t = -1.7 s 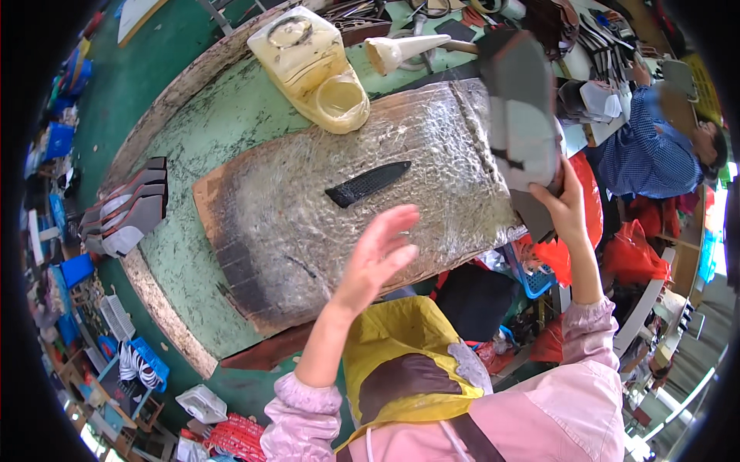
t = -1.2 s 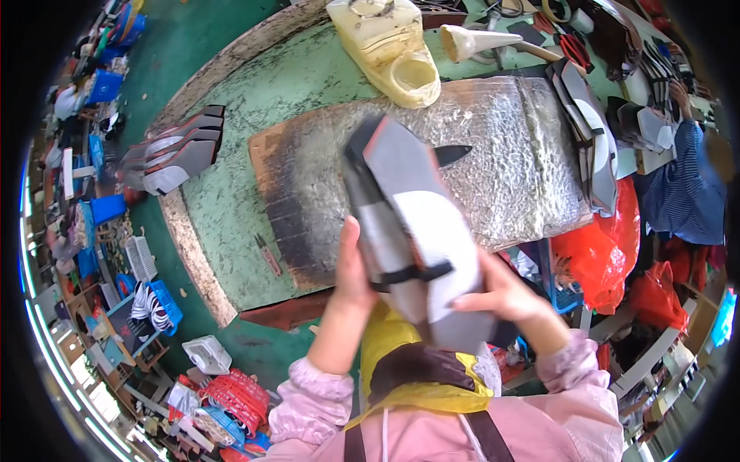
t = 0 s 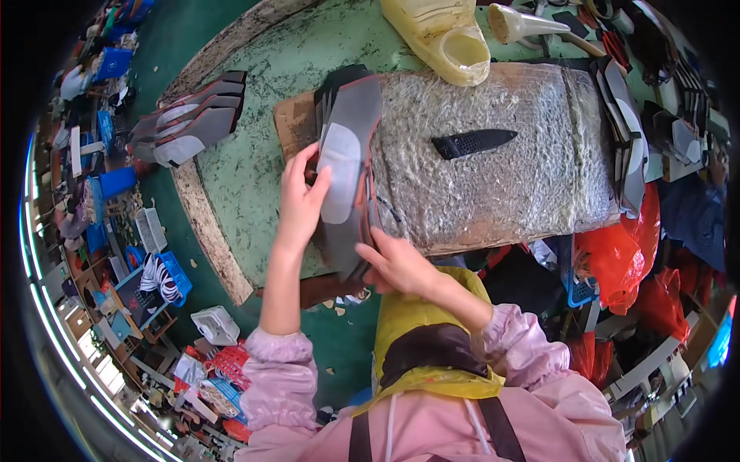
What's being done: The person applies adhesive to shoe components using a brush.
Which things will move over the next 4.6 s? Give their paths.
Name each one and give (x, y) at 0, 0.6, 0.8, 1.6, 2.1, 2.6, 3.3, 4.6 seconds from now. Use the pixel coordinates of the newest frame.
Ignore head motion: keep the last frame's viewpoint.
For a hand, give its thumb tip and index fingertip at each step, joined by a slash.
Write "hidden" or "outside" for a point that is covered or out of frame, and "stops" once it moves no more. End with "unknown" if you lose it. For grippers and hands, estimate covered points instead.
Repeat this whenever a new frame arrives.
black glue brush: (473, 143) (473, 143) (473, 143) (473, 143) (473, 143) (466, 152) (404, 103) (402, 83)
stack of gray shoe panels: (347, 173) (367, 170) stops
gray red-trimmed shoe panel: (343, 173) (340, 174) (312, 184) (222, 246) (339, 177) stops
left hand: (334, 162)/(322, 142) (330, 183)/(322, 164) (319, 212)/(296, 175) (200, 245)/(206, 220) (336, 157)/(324, 162) (326, 156)/(320, 162) (324, 153)/(323, 158) (324, 150)/(319, 154)
right hand: (356, 254)/(365, 246) (378, 197)/(372, 167) (377, 197)/(369, 162) (363, 241)/(346, 219) (491, 163)/(502, 139) (470, 160)/(469, 146) (409, 115)/(406, 101) (399, 96)/(411, 91)

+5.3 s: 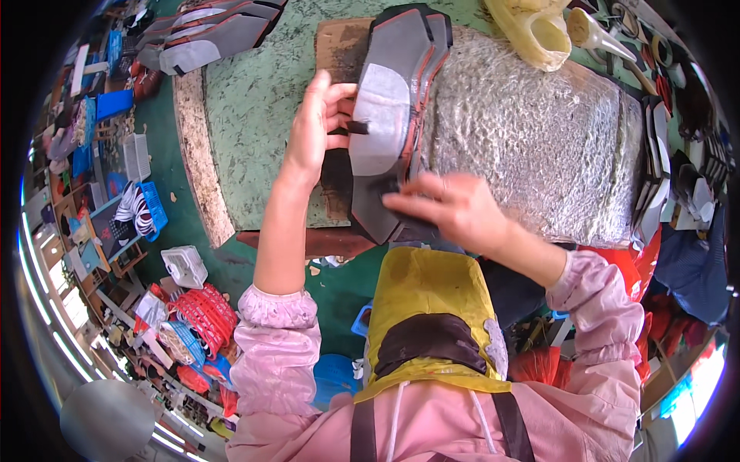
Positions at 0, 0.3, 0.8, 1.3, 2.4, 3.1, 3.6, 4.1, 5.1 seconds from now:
black glue brush: (419, 208) (468, 109) (509, 99) (493, 88) (431, 225) (411, 197) (466, 138) (519, 109) (460, 135)
gray red-trimmed shoe panel: (385, 120) (367, 117) (193, 69) (189, 64) stops
gray red-trimmed shoe panel: hidden hidden (391, 111) (392, 112) (390, 119) (389, 116) (237, 133) (191, 79) (191, 79)
left hand: (322, 73)/(364, 92) (330, 144)/(331, 117) (161, 90)/(168, 81) (378, 107)/(372, 72) (386, 104)/(367, 81) (379, 69)/(376, 90) (195, 127)/(212, 94) (161, 113)/(157, 115) (380, 121)/(368, 84)
right hand: (432, 210)/(388, 195) (471, 118)/(458, 103) (505, 100)/(496, 85) (494, 90)/(488, 77) (444, 221)/(422, 207) (434, 207)/(396, 189) (467, 145)/(456, 121) (519, 111)/(511, 93) (451, 131)/(442, 118)

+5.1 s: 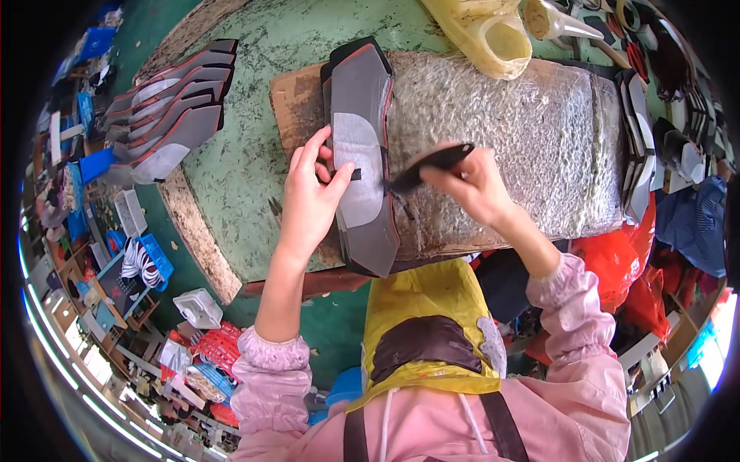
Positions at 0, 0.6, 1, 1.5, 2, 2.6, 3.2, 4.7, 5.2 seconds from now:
black glue brush: (430, 167) (421, 262) (444, 215) (412, 251) (433, 174) (529, 50) (414, 133) (378, 114) (420, 185)
gray red-trimmed shoe panel: (360, 167) (358, 166) (357, 167) (362, 162) (176, 211) (168, 174) stops
gray red-trimmed shoe panel: hidden hidden hidden hidden (350, 175) (350, 175) (351, 172) (350, 173) (297, 210)
left hand: (351, 169)/(332, 133) (350, 163)/(332, 132) (337, 157)/(333, 131) (344, 143)/(343, 131) (155, 234)/(151, 221) (148, 211)/(151, 209) (346, 186)/(329, 154) (294, 157)/(325, 152) (262, 216)/(273, 184)
right hand: (420, 168)/(409, 156) (431, 250)/(413, 243) (435, 218)/(419, 209) (426, 238)/(392, 229) (436, 173)/(419, 158) (533, 55)/(535, 59) (412, 137)/(397, 123) (382, 116)/(385, 108) (431, 193)/(409, 175)

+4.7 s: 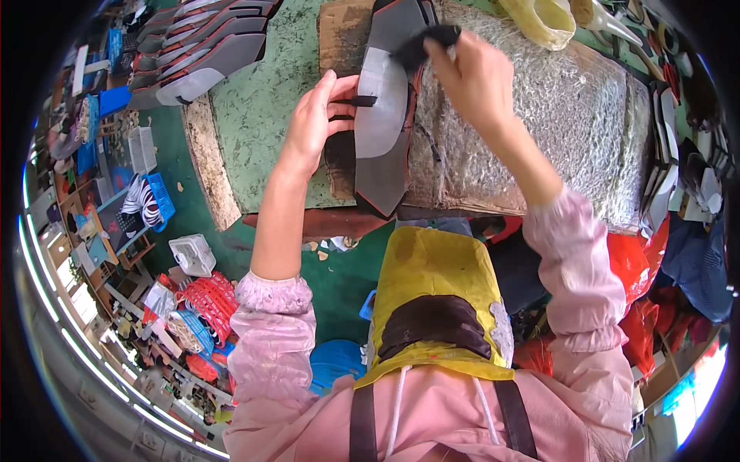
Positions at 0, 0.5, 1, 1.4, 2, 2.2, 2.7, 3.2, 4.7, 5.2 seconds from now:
black glue brush: (425, 44) (443, 120) (446, 117) (593, 23) (456, 61) (436, 95) (439, 178) (407, 95) (561, 113) (561, 113)
gray red-trimmed shoe panel: (383, 104) (321, 126) (186, 118) (196, 98) (196, 98) (196, 98) (196, 98) (196, 98) hidden hidden
second stack of gray shoe panels: (663, 156) (663, 156) (663, 156) (663, 156) (663, 156) (663, 156) (663, 156) (663, 156) (667, 135) (660, 150)
left hand: (332, 71)/(361, 80) (285, 120)/(302, 96) (164, 145)/(147, 140) (156, 142)/(143, 140) (377, 115)/(376, 73) (379, 113)/(376, 72) (380, 106)/(379, 70) (338, 59)/(365, 66) (146, 171)/(153, 159) (311, 136)/(310, 114)
right hand: (430, 46)/(434, 41) (463, 137)/(445, 111) (463, 129)/(447, 108) (592, 43)/(594, 41) (455, 72)/(466, 76) (445, 115)/(435, 98) (454, 198)/(434, 173) (427, 98)/(397, 81) (653, 179)/(659, 174) (651, 172)/(665, 168)

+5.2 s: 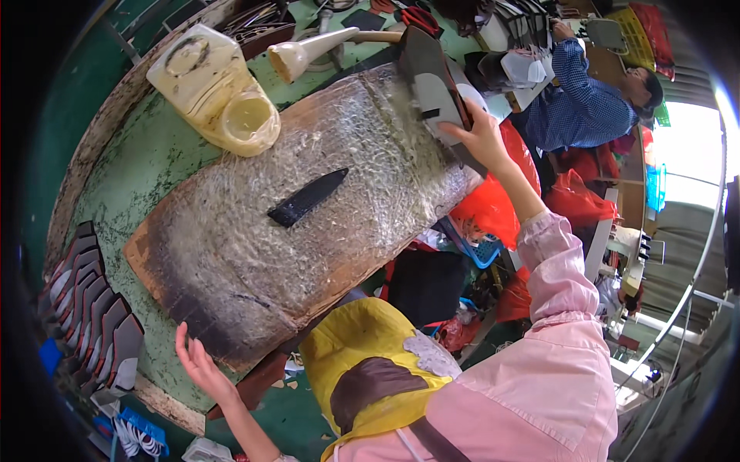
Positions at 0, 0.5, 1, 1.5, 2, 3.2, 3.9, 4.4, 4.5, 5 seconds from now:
black glue brush: (308, 198) (308, 198) (308, 198) (308, 198) (308, 198) (270, 98) (270, 187) (177, 213) (204, 263) (287, 316)
second stack of gray shoe panels: (443, 98) (473, 106) (473, 109) (318, 277) (210, 296) (202, 299) stops
gray red-trimmed shoe panel: hidden hidden hidden (331, 276) (211, 291) (166, 360) (209, 304) (216, 303) (216, 302) (213, 296)
left hand: (192, 345)/(180, 328) (205, 340)/(187, 324) (208, 343)/(188, 329) (305, 338)/(279, 279) (180, 267)/(152, 254) (135, 371)/(141, 342) (184, 293)/(182, 298) stops
right hand: (448, 126)/(460, 107) (478, 120)/(481, 113) (480, 117)/(486, 106) (409, 315)/(392, 245) (314, 350)/(311, 339) (270, 91)/(277, 94) (277, 180)/(275, 175) (192, 230)/(185, 220) (210, 263)/(200, 257) (302, 314)/(274, 314)

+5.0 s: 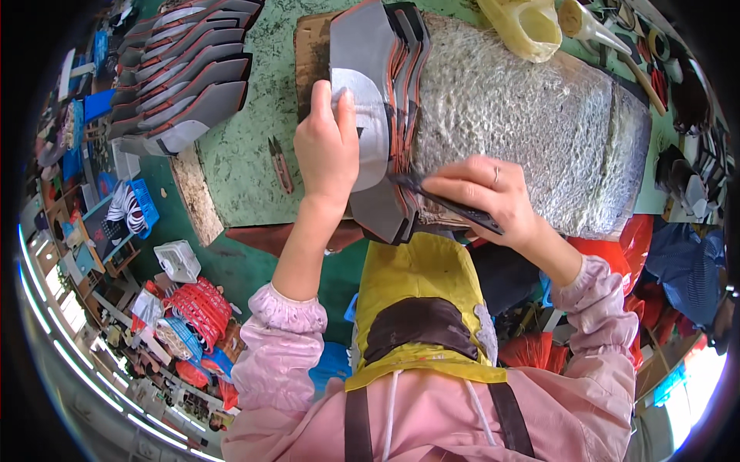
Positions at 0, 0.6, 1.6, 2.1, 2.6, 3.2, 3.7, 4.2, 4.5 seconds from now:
black glue brush: (445, 201) (375, 160) (547, 77) (444, 69) (425, 151) (446, 227) (387, 192) (423, 140) (425, 134)
gray red-trimmed shoe panel: (363, 125) (361, 126) (180, 147) stops
gray red-trimmed shoe panel: (361, 111) (361, 111) (361, 111) (366, 115) (363, 117) (366, 132) (363, 133) (205, 232) (175, 184)
left hand: (349, 93)/(338, 95) (304, 105)/(340, 102) (165, 196)/(169, 183) (358, 124)/(345, 98) (356, 125)/(342, 99) (359, 120)/(341, 99) (312, 91)/(343, 93) (189, 221)/(195, 173) (163, 203)/(151, 199)
right hand: (452, 211)/(433, 189) (419, 161)/(383, 147) (540, 81)/(540, 89) (469, 64)/(466, 58) (435, 148)/(420, 130) (455, 215)/(440, 201) (423, 200)/(378, 188) (440, 140)/(419, 120) (441, 133)/(424, 114)

